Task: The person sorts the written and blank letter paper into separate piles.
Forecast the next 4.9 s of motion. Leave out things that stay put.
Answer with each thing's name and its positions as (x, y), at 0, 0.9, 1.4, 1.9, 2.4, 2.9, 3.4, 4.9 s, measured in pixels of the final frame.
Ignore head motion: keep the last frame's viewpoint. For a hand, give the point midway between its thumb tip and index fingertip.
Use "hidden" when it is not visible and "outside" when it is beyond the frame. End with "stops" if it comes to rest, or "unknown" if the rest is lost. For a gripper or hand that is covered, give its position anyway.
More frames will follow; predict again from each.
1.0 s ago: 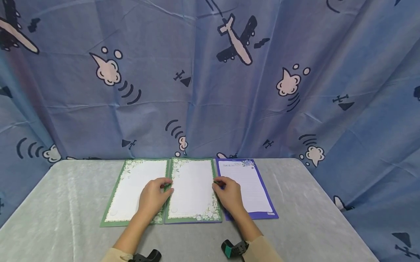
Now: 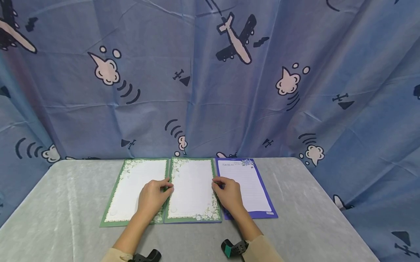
green-bordered letter paper: (192, 188) (192, 186) (192, 185) (192, 183) (192, 184) (189, 184) (187, 180) (149, 178)
left hand: (181, 188) (181, 188) (181, 187) (181, 183) (180, 180) (177, 177) (174, 171) (137, 170)
right hand: (219, 181) (220, 180) (220, 179) (221, 178) (220, 178) (219, 176) (218, 173) (183, 173)

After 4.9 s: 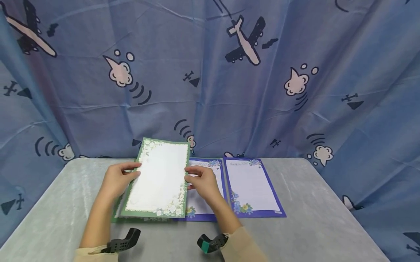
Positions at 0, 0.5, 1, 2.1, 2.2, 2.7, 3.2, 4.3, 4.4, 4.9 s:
green-bordered letter paper: (159, 177) (154, 183) (151, 188) stops
left hand: (148, 168) (143, 174) (142, 180) (139, 182) (140, 182) (141, 180) (139, 182) (182, 177) (184, 178) (188, 180)
right hand: (192, 172) (184, 178) (181, 182) (180, 180) (180, 179) (176, 180) (177, 179) (221, 177) (223, 178) (231, 181)

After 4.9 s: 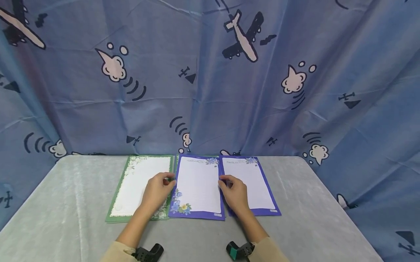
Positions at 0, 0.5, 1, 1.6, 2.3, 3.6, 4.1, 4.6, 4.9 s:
purple-bordered letter paper: (198, 186) (198, 185) (198, 186) (196, 186) (196, 184) (211, 178) (226, 170) (241, 166) (245, 171)
left hand: (183, 178) (185, 182) (186, 184) (186, 185) (185, 182) (195, 168) (211, 158) (224, 155) (228, 159)
right hand: (226, 179) (226, 181) (226, 181) (224, 181) (222, 179) (239, 170) (255, 163) (271, 159) (276, 160)

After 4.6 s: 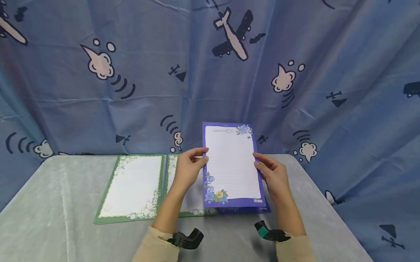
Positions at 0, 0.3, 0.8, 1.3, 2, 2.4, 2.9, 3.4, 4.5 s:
purple-bordered letter paper: (231, 164) (235, 169) (239, 171) (241, 176) (238, 182) stops
left hand: (215, 154) (219, 157) (222, 163) (225, 170) (225, 178) (224, 180) (224, 181) (224, 180) (223, 177)
right hand: (261, 157) (267, 158) (269, 161) (269, 166) (263, 174) stops

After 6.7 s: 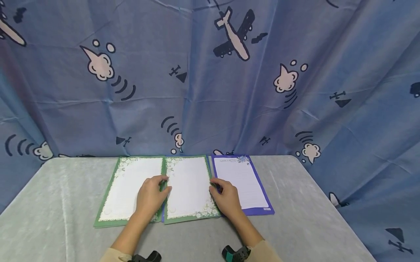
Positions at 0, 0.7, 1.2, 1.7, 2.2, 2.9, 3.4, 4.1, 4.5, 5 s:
green-bordered letter paper: (189, 188) (190, 187) (190, 186) (190, 185) (193, 184) (186, 176) (178, 182) (150, 171) (138, 176) (135, 181)
left hand: (177, 183) (178, 185) (178, 185) (179, 182) (180, 180) (171, 170) (160, 164) (134, 162) (125, 165) (122, 172)
right hand: (217, 183) (217, 185) (218, 185) (218, 184) (221, 181) (218, 176) (212, 168) (184, 166) (172, 171) (168, 177)

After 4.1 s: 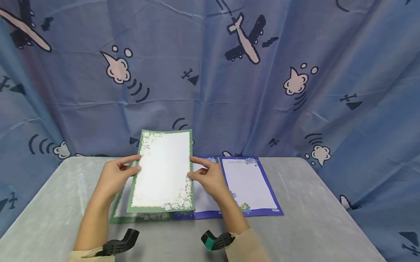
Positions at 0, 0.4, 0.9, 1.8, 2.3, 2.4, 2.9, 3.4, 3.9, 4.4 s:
green-bordered letter paper: (163, 170) (152, 175) (149, 180) (147, 188) stops
left hand: (148, 162) (139, 164) (136, 171) (134, 179) (136, 180) (136, 180) (138, 176) (139, 180) (141, 179) (145, 172)
right hand: (196, 166) (184, 170) (180, 176) (177, 183) (177, 184) (177, 184) (177, 183) (176, 183) (176, 182) (183, 177)

